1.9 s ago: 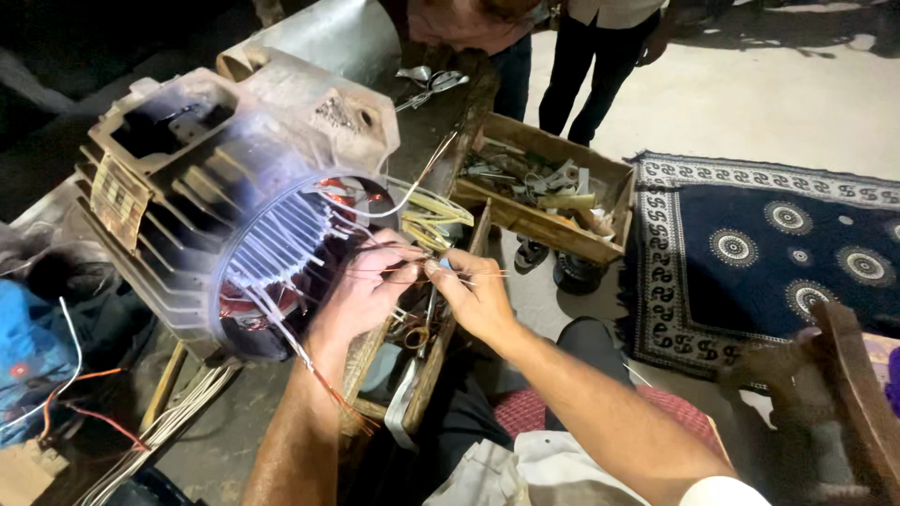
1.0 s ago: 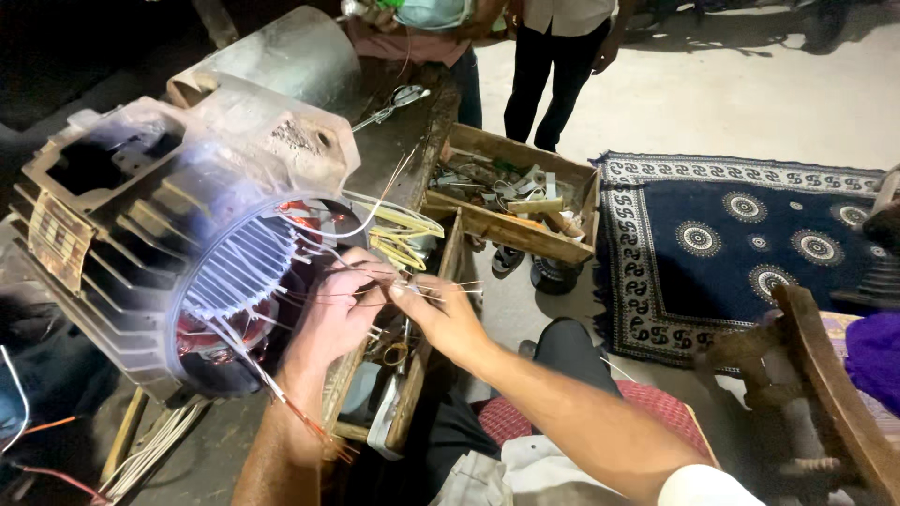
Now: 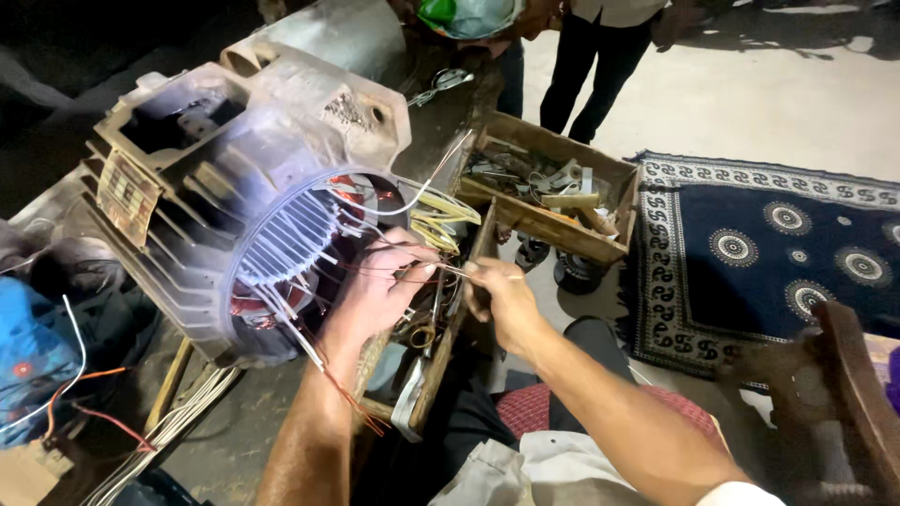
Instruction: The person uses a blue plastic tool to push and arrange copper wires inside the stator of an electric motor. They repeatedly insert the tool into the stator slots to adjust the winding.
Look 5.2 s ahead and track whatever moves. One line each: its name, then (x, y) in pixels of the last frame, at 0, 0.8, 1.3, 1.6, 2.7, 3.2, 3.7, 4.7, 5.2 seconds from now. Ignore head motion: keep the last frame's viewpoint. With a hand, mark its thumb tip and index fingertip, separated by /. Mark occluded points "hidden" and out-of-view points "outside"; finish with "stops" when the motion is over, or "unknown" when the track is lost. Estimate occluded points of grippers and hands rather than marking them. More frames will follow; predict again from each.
flat blue blade tool: (471, 268) (557, 183) (484, 277) (480, 341) (571, 277) (478, 356) (561, 341) (528, 276) (511, 240)
left hand: (430, 269)/(434, 258) (436, 269)/(436, 257) (433, 269)/(437, 257) (433, 267)/(436, 255) (436, 266)/(438, 256) (438, 262)/(439, 253) (438, 251)/(438, 242) (432, 260)/(431, 249) (432, 264)/(431, 255)
right hand: (473, 268)/(470, 283) (466, 281)/(487, 268) (467, 282)/(469, 297) (459, 261)/(457, 279) (552, 280)/(556, 288) (461, 254)/(458, 277) (536, 293)/(519, 290) (475, 283)/(465, 248) (493, 267)/(491, 252)

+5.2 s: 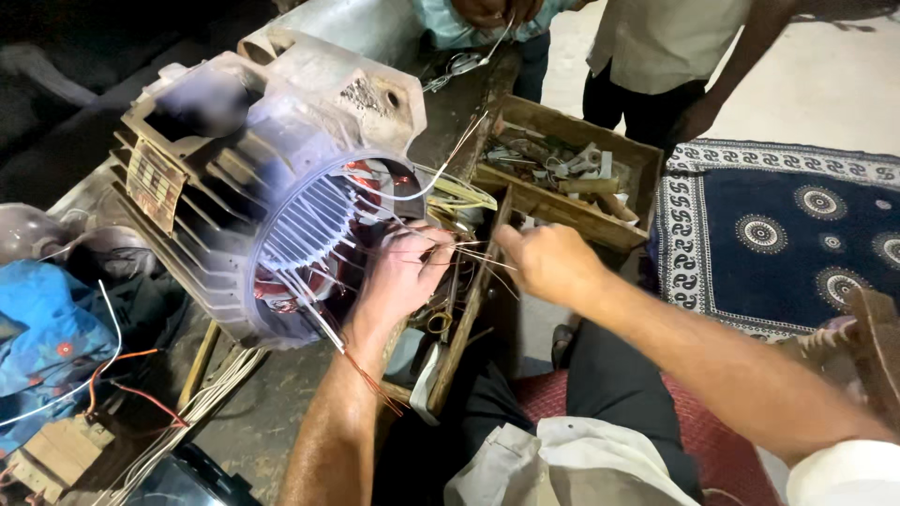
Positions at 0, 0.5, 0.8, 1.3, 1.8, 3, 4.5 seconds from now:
flat blue blade tool: (527, 225) (529, 223) (531, 221) (623, 308) (526, 224) hidden (495, 258)
right hand: (509, 251)/(507, 237) (515, 275)/(497, 235) (478, 254)/(471, 233) (550, 216)/(548, 201) (483, 259)/(468, 231) (495, 277)/(478, 265) (483, 271)/(491, 264)

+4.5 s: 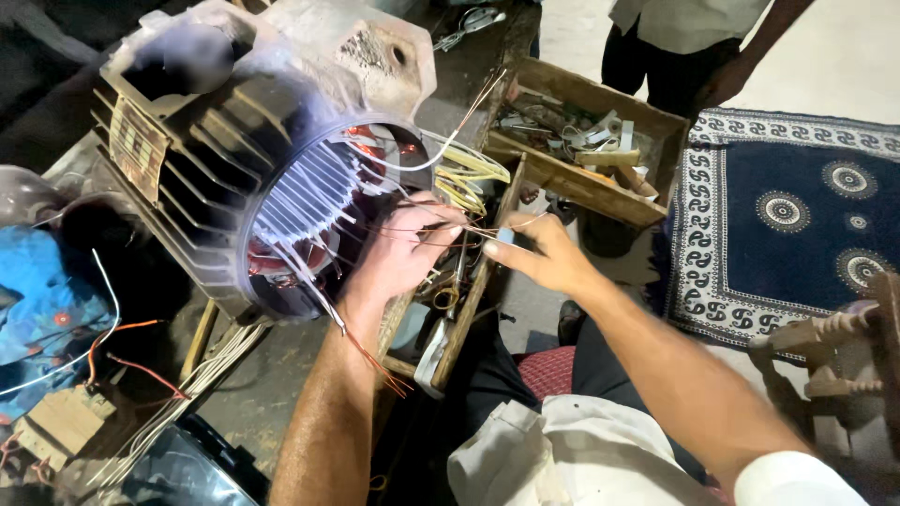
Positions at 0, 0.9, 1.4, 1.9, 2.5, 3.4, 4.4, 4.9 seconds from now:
flat blue blade tool: (505, 236) (599, 124) (504, 248) (608, 282) (542, 197) hidden (643, 299) (619, 357)
left hand: (454, 232)/(460, 221) (457, 230)/(459, 215) (459, 226)/(463, 219) (460, 222)/(463, 216) (456, 220)/(456, 206) (457, 222)/(458, 213) (457, 223)/(459, 209) (393, 254)/(392, 243)
right hand: (492, 249)/(500, 242) (483, 246)/(495, 228) (492, 254)/(491, 259) (602, 216)/(585, 225) (497, 231)/(492, 211) (505, 249)/(492, 197) (607, 239)/(606, 227) (586, 299)/(581, 295)

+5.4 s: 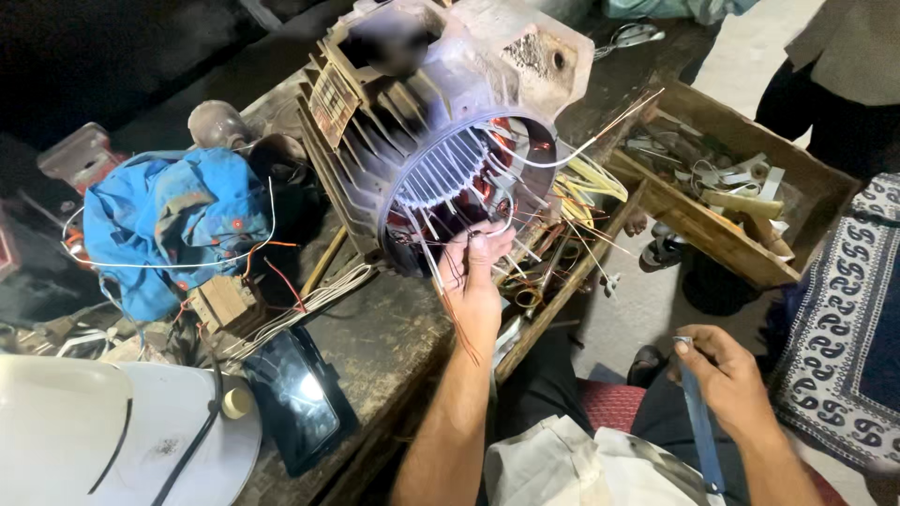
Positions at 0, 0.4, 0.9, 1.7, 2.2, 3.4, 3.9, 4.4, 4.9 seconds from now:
flat blue blade tool: (700, 416) (699, 431) (704, 441) (699, 438) (697, 436) (700, 439) (699, 439) (619, 339) (630, 353)
sleeved copper wire lead bunch: (565, 218) (565, 218) (565, 218) (582, 232) (565, 228) stops
sleeved copper wire lead bunch: (492, 233) (518, 254) (532, 260) (537, 243) (480, 203) (507, 164) (506, 210) (549, 247) (546, 252)
left hand: (476, 237)/(488, 225) (520, 287)/(521, 269) (591, 329)/(527, 282) (549, 265)/(569, 243) (483, 214)/(484, 198) (519, 167)/(523, 149) (510, 220)/(494, 195) (542, 249)/(549, 238) (526, 247)/(537, 247)
right hand: (681, 347)/(678, 338) (675, 357)/(672, 350) (677, 362)/(671, 353) (677, 364)/(672, 356) (677, 368)/(671, 359) (682, 371)/(679, 363) (687, 376)/(679, 362) (620, 349)/(605, 332) (577, 277)/(574, 251)

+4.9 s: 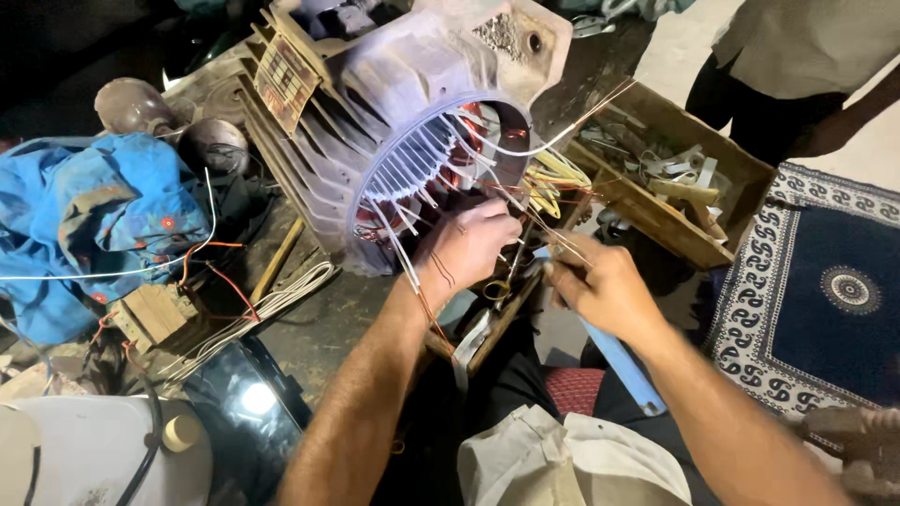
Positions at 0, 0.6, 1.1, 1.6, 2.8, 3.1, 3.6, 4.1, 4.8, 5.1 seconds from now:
flat blue blade tool: (607, 342) (611, 343) (643, 334) (631, 335) (660, 338) (613, 313) (672, 370) (607, 258) (540, 237) (534, 233)
right hand: (553, 269)/(548, 242) (527, 263)/(520, 252) (572, 258)/(561, 257) (539, 271)/(534, 270) (567, 270)/(569, 280) (524, 254)/(519, 260) (599, 285)/(589, 277) (605, 266)/(600, 255) (541, 251)/(548, 238) (520, 239)/(530, 245)

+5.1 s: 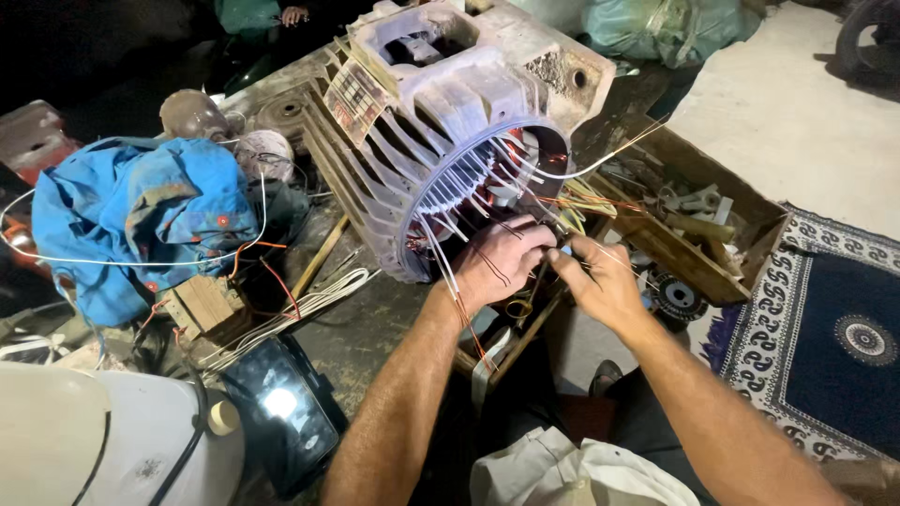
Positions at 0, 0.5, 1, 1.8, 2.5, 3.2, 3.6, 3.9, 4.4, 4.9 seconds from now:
flat blue blade tool: (567, 252) (714, 271) (726, 247) (609, 339) (613, 338) (731, 232) (616, 280) (574, 250) (626, 283) (690, 298)
sleeved copper wire lead bunch: (551, 250) (559, 258) (561, 266) (563, 259) (564, 259) (560, 256) (570, 260) (553, 249) (569, 247) (564, 249)
left hand: (537, 254)/(548, 245) (547, 256)/(548, 251) (545, 256)/(547, 250) (548, 255)/(548, 246) (549, 253)/(548, 244) (544, 255)/(547, 245) (548, 254)/(548, 244) (545, 253)/(548, 242) (551, 244)/(549, 234) (552, 243)/(548, 238)
right hand: (554, 257)/(561, 263) (593, 278)/(612, 259) (588, 299)/(602, 290) (598, 277)/(595, 290) (605, 273)/(602, 282) (578, 291)/(591, 274) (594, 286)/(601, 274) (563, 257)/(561, 267) (626, 297)/(610, 279) (585, 283)/(587, 245)

